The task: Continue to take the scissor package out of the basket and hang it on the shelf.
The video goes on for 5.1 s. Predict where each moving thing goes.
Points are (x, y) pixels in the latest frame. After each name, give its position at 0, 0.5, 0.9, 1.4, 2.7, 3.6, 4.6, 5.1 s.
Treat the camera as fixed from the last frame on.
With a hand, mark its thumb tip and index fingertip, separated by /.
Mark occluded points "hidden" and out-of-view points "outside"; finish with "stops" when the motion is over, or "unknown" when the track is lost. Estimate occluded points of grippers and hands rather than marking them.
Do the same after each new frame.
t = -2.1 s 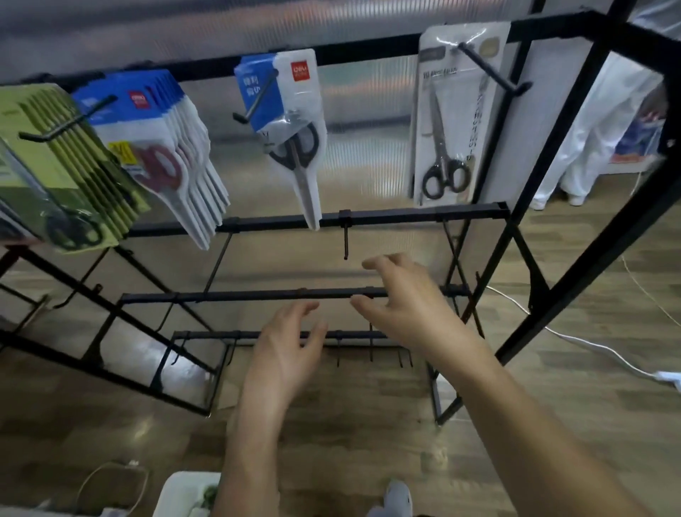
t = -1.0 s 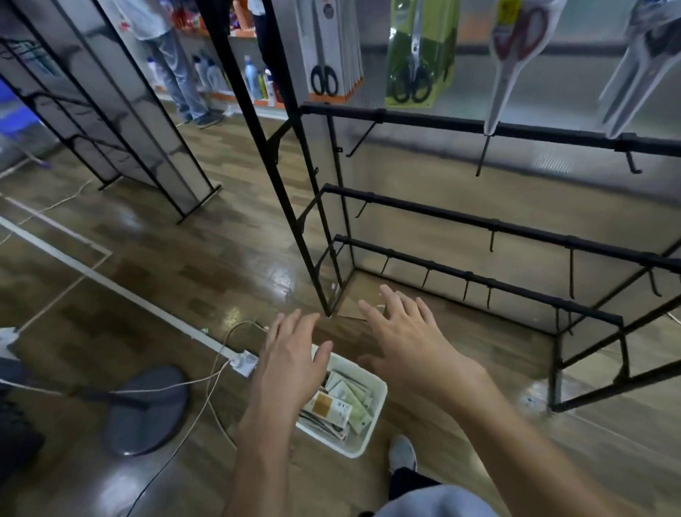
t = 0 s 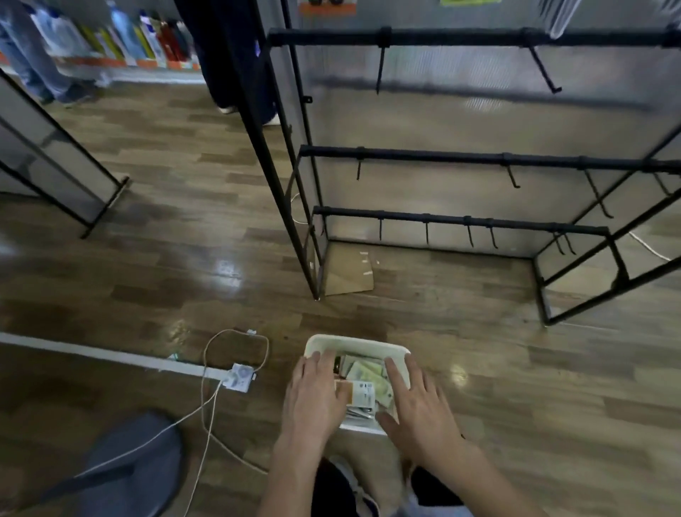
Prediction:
white scissors package: (356, 394) (356, 394) (356, 394) (339, 384) (342, 397) (320, 381) (317, 365) (325, 363)
green scissors package: (371, 381) (371, 381) (371, 381) (371, 381) (364, 382) (339, 391) (343, 396) (349, 396)
left hand: (344, 375)/(330, 343) (338, 397)/(329, 378) (344, 393)/(338, 383) (335, 389)/(333, 382) (341, 386)/(338, 384) (340, 379)/(341, 384) (339, 382)/(334, 378) (342, 377)/(339, 377)
right hand: (374, 414)/(390, 358) (365, 403)/(371, 373) (350, 404)/(350, 380) (351, 391)/(352, 381) (364, 397)/(373, 381) (341, 406)/(338, 400) (360, 391)/(374, 378) (362, 374)/(362, 370)

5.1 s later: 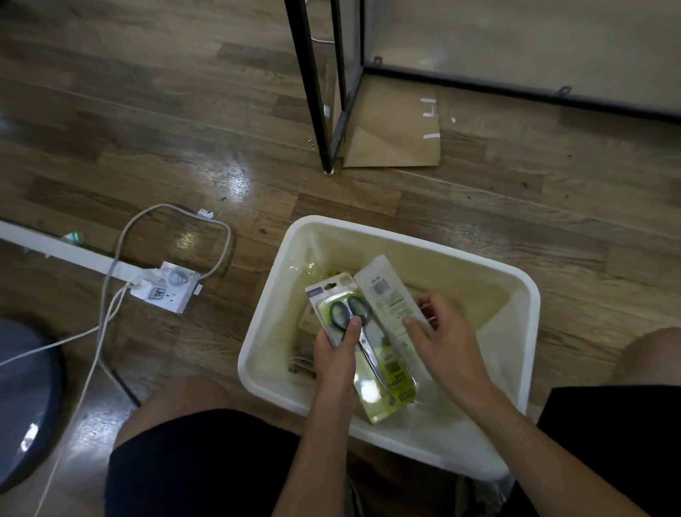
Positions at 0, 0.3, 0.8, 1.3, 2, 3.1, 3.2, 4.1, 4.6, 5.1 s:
green scissors package: (366, 354) (334, 315) (369, 391) (365, 394) (382, 395) hidden hidden hidden hidden hidden
green scissors package: (397, 311) (366, 336) (358, 342) (354, 341) (349, 333) hidden hidden hidden hidden hidden
green scissors package: hidden (402, 306) (383, 298) (391, 299) (383, 323) (353, 342) (352, 335) (344, 266) hidden hidden
white scissors package: hidden hidden hidden hidden (314, 318) (376, 297) (364, 298) (420, 301) hidden hidden
left hand: (357, 316)/(351, 313) (349, 298)/(370, 311) (367, 329)/(353, 319) (361, 325)/(341, 313) (365, 305)/(381, 309) (355, 315)/(339, 320) (351, 309)/(350, 312) (405, 303)/(400, 278) unknown
right hand: (407, 315)/(409, 307) (374, 353)/(371, 330) (396, 324)/(405, 291) (403, 323)/(411, 317) (399, 320)/(399, 300) (402, 322)/(403, 312) (388, 332)/(377, 308) (454, 315)/(439, 304) unknown

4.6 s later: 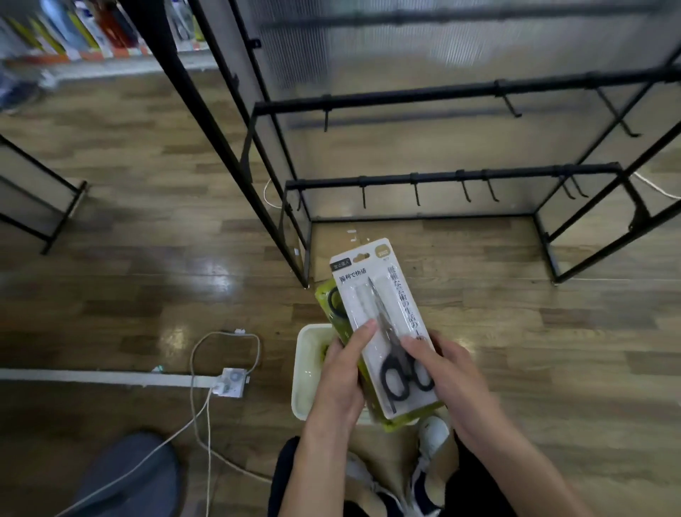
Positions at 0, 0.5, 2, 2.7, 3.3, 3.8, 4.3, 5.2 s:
green scissors package: (334, 304) (484, 148) outside outside outside outside outside outside
white scissors package: (385, 328) (624, 225) outside outside outside outside outside outside
left hand: (380, 323)/(374, 312) (617, 206)/(582, 207) outside outside outside outside outside outside
right hand: (404, 337)/(397, 334) outside/(661, 242) outside outside outside outside unknown

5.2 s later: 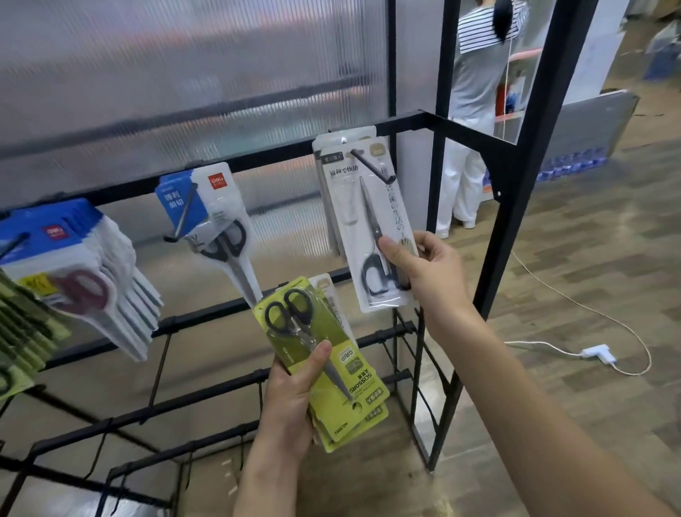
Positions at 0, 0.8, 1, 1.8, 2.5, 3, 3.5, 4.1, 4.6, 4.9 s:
white scissors package: (329, 295) (330, 295) (320, 300) hidden hidden hidden hidden outside outside outside
green scissors package: (356, 429) (361, 429) (345, 422) (273, 426) (73, 515) outside outside outside outside outside
green scissors package: (321, 357) (326, 357) (320, 356) (278, 356) outside outside outside outside outside outside
left hand: (330, 348)/(325, 335) (335, 339)/(331, 336) (326, 346)/(330, 342) (277, 411)/(261, 383) outside/(84, 495) outside outside outside outside outside
right hand: (382, 242)/(390, 241) (329, 345)/(345, 320) (335, 385)/(347, 345) (307, 374)/(309, 346) outside outside outside outside outside outside

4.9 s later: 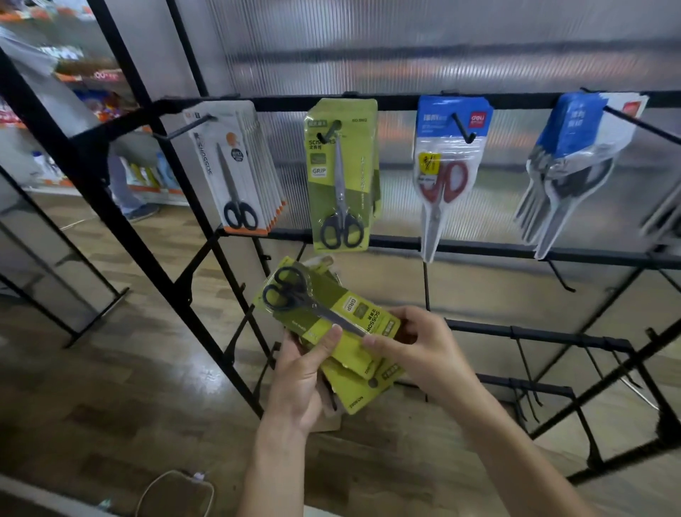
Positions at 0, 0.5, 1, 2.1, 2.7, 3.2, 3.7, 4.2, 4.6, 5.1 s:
white scissors package: (321, 267) (337, 386) (334, 396) (299, 367) (299, 347) (300, 383) (311, 364) (321, 358) (320, 365) (305, 348)
green scissors package: (355, 384) (371, 376) (364, 380) (329, 340) (317, 333) (316, 329) (332, 313) (359, 271) (328, 230) (323, 202)
green scissors package: (332, 317) (348, 318) (336, 323) (321, 220) (338, 183) stops
left hand: (344, 329)/(328, 309) (363, 364)/(353, 323) (359, 370)/(356, 332) (331, 350)/(313, 316) (320, 347)/(306, 314) (321, 343)/(308, 314) (327, 347)/(313, 320) (328, 359)/(318, 340) (313, 356)/(315, 340) (309, 340)/(298, 321)
right hand: (362, 338)/(373, 320) (401, 306)/(397, 306) (365, 321)/(375, 302) (328, 174)/(337, 170) (341, 139)/(377, 146) (335, 231)/(361, 231) (345, 348)/(357, 330) (398, 266)/(400, 257) (346, 192)/(351, 175) (328, 156)/(343, 161)

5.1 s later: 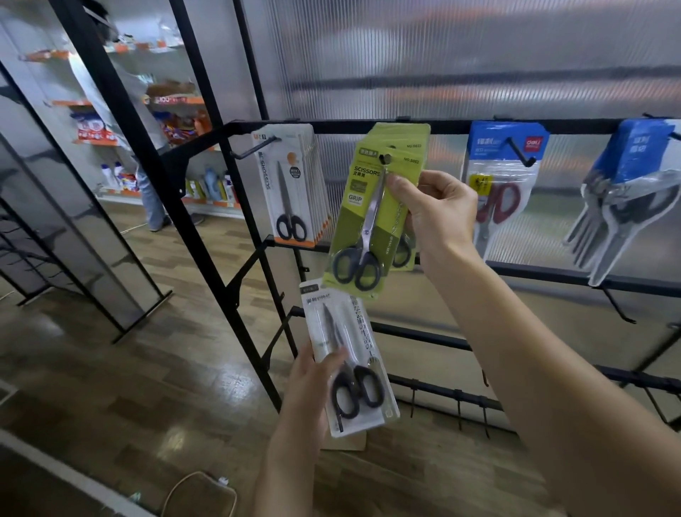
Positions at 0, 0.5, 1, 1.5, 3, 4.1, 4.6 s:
white scissors package: (349, 357) (352, 353) (362, 362) (442, 365) outside outside outside
green scissors package: (372, 219) (384, 200) (389, 217) stops
left hand: (354, 350)/(343, 331) (353, 356)/(346, 334) (365, 367)/(359, 345) (415, 377)/(417, 353) outside outside outside
right hand: (387, 175)/(399, 180) (400, 155)/(426, 164) (397, 254)/(421, 253) (458, 324)/(451, 326) outside outside outside

